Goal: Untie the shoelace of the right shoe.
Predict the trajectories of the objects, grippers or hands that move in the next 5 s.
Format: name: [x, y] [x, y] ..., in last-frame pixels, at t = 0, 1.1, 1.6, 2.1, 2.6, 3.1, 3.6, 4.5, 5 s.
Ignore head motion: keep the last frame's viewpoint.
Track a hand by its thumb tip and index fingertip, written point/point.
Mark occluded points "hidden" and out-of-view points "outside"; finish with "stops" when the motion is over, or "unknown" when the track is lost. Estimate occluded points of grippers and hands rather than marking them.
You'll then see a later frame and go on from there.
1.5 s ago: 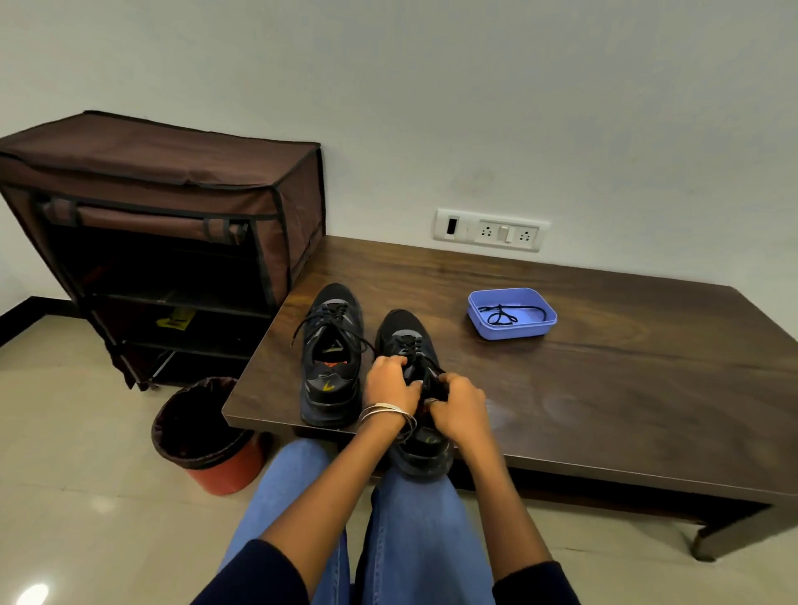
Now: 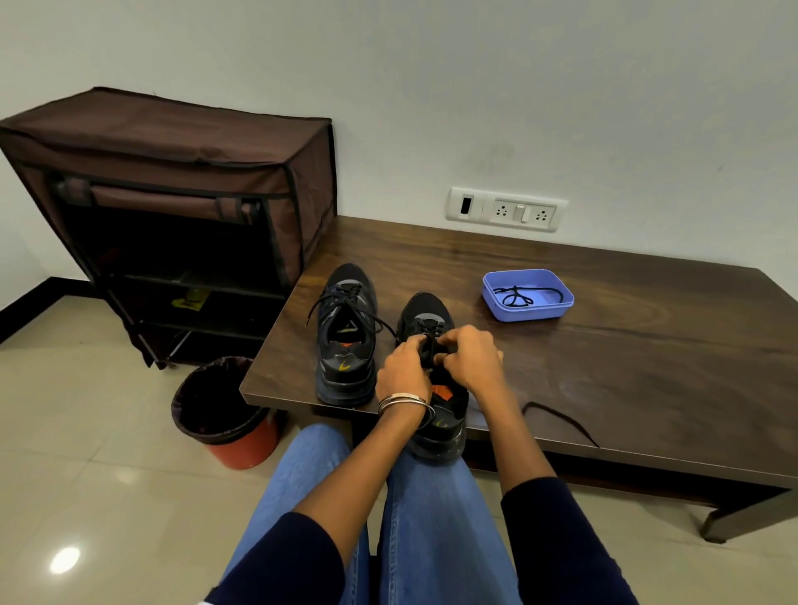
black shoelace: [433, 339] [472, 363] [442, 344] [444, 347] [446, 345] [437, 340] [445, 341] stops
left hand: [419, 361]/[423, 332] [431, 363]/[425, 347] [431, 339]/[425, 340] [433, 350]/[410, 315] [435, 350]/[441, 340] [414, 331]/[410, 335] [442, 349]/[438, 350] [429, 315]/[435, 319] [441, 359]/[441, 350]
right hand: [437, 355]/[435, 344] [475, 354]/[494, 351] [446, 363]/[448, 344] [450, 357]/[450, 359] [458, 359]/[467, 343] [452, 363]/[467, 349] [452, 367]/[459, 372] stops

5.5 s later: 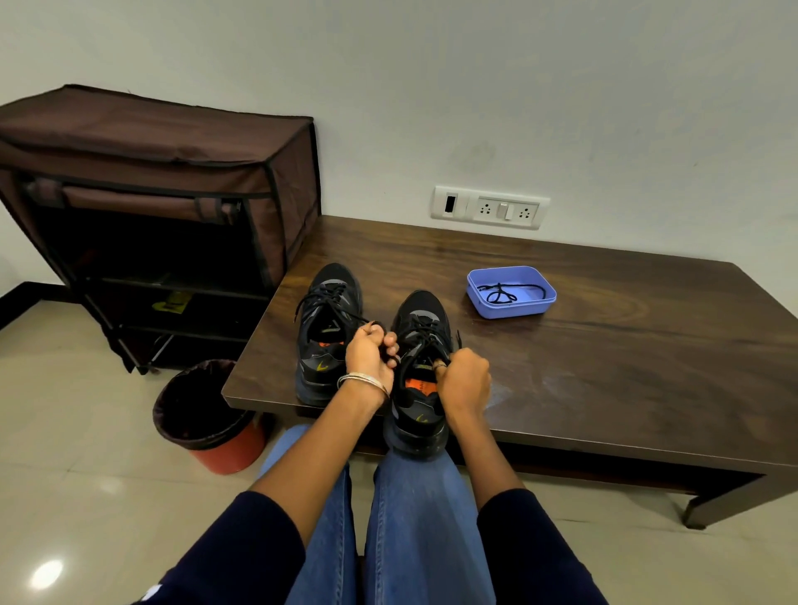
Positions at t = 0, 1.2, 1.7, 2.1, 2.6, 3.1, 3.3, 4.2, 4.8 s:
black shoelace: [414, 342] [430, 336] [421, 334] [438, 338] [416, 335] [415, 335] [415, 334] [418, 335] [427, 338]
left hand: [384, 333]/[386, 331] [407, 351]/[400, 350] [406, 354]/[401, 355] [404, 353]/[398, 355] stops
right hand: [443, 364]/[451, 370] [457, 347]/[453, 342] [428, 349]/[423, 339] [487, 340]/[491, 327] [438, 336]/[430, 337] [424, 343]/[422, 331] [427, 347]/[422, 342] [434, 346]/[429, 346] [435, 355]/[449, 343]

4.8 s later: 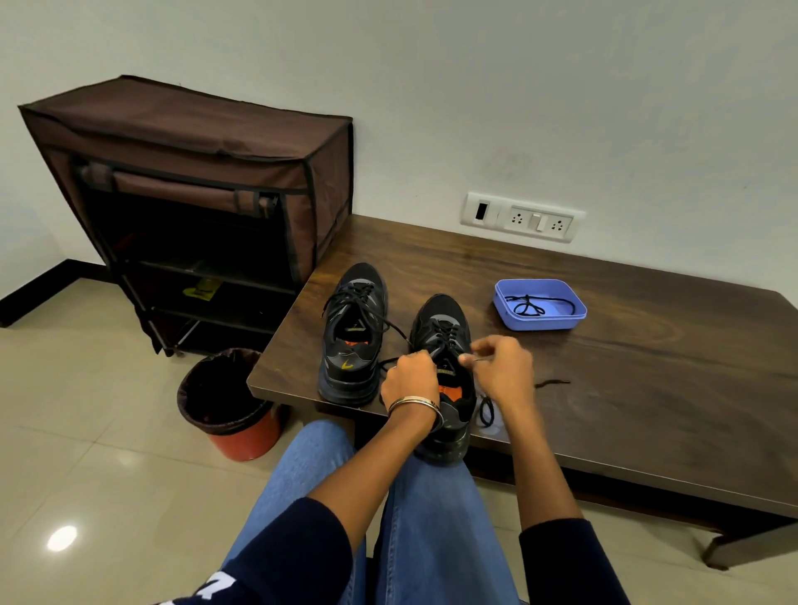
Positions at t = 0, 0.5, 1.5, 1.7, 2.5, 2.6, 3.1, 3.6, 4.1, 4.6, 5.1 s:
black shoelace: [453, 346] [448, 342] [444, 341] [447, 341] [451, 337] [441, 336] [453, 346] [432, 326] [454, 338] [443, 327] [448, 337]
left hand: [424, 361]/[420, 360] [444, 347]/[431, 340] [416, 328]/[409, 335] [430, 318]/[419, 317] [431, 328]/[419, 331] [404, 308]/[400, 315] [445, 338]/[445, 336] [421, 279]/[425, 276] [450, 342]/[447, 344] [456, 330]/[453, 326] [454, 345]/[455, 357]
right hand: [459, 363]/[474, 352] [459, 361]/[465, 365] [458, 369]/[461, 373] stops

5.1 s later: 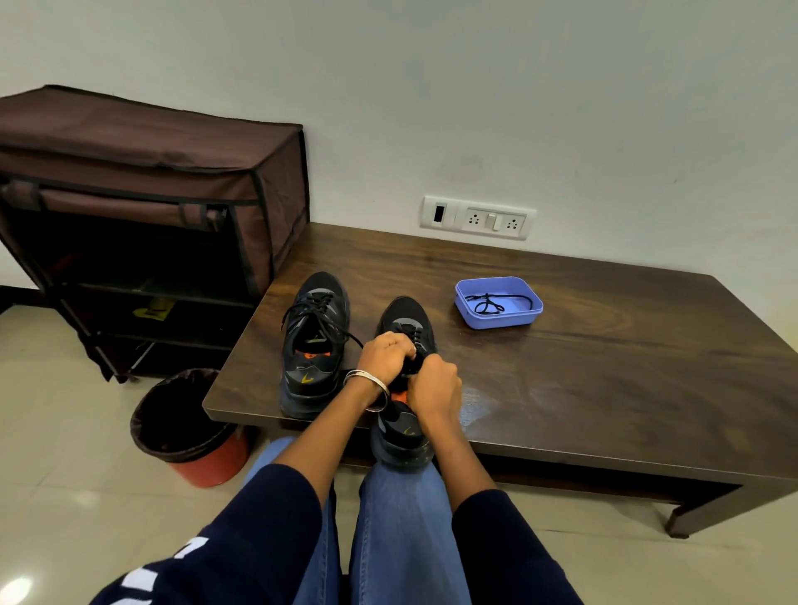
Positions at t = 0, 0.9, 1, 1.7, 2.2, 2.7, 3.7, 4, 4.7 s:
black shoelace: [409, 342] [402, 348] [403, 346] [408, 337] [407, 339] [404, 339] [406, 340] [422, 345] [426, 344]
left hand: [415, 350]/[416, 361] [383, 356]/[385, 360] [387, 351]/[392, 354] [395, 349]/[386, 352] [394, 350]/[379, 339] [383, 353]/[376, 342] [393, 358]/[370, 332] [395, 358]/[373, 335] [396, 356]/[378, 343]
right hand: [420, 371]/[423, 372] [422, 372]/[425, 373] [420, 372]/[425, 372] [410, 350]/[410, 344] [426, 343]/[425, 344] [413, 353]/[410, 349] [422, 345]/[415, 345] [463, 335]/[476, 322] [458, 344]/[470, 333]

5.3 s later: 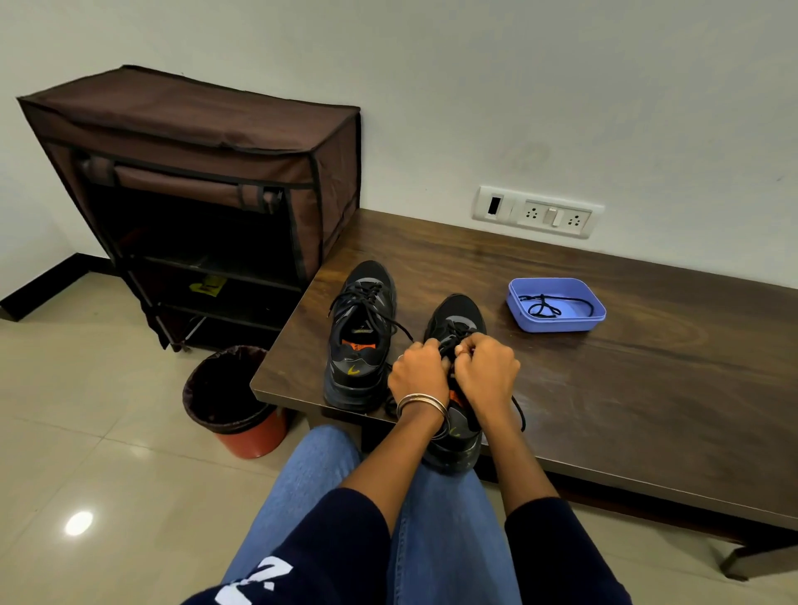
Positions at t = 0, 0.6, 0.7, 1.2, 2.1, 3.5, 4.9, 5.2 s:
black shoelace: [459, 342] [469, 344] [461, 345] [467, 345] [476, 347] [462, 338] [473, 344] [474, 344]
left hand: [442, 352]/[433, 347] [444, 354]/[436, 349] [444, 356]/[436, 349] [462, 328]/[460, 325] [465, 342]/[462, 343] [453, 316]/[450, 310] [466, 339]/[466, 334] [462, 332]/[459, 328]
right hand: [467, 346]/[462, 352] [477, 358]/[488, 354] [461, 374]/[471, 367] [478, 368]/[475, 374] stops

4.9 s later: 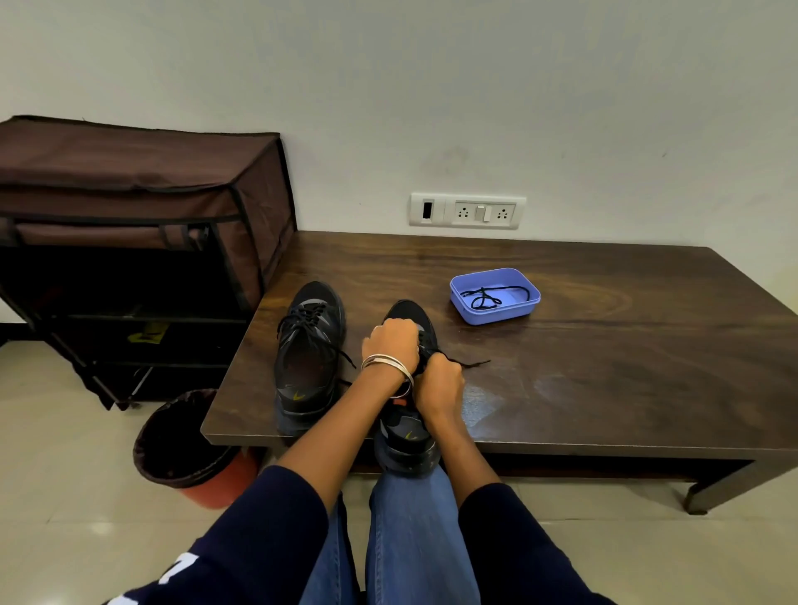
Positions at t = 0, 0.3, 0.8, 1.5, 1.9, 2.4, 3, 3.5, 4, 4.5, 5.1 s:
black shoelace: [420, 347] [421, 347] [399, 339] [415, 345] [397, 348] [412, 347] [399, 344] [415, 343] [400, 340] [415, 346] [413, 342]
left hand: [413, 343]/[413, 339] [407, 337]/[405, 334] [366, 300]/[370, 304] [403, 345]/[413, 349] [372, 336]/[378, 336] [411, 359]/[394, 344] [392, 360]/[381, 358] [390, 362]/[376, 361] [390, 364]/[377, 366] stops
right hand: [430, 369]/[427, 374] [428, 370]/[426, 374] [429, 374]/[428, 374] [429, 368]/[428, 372] [427, 370]/[425, 375] [423, 371]/[428, 374] [411, 353]/[407, 336] [444, 344]/[437, 338] [417, 343]/[407, 340] [483, 328]/[478, 330] [445, 329]/[438, 331]

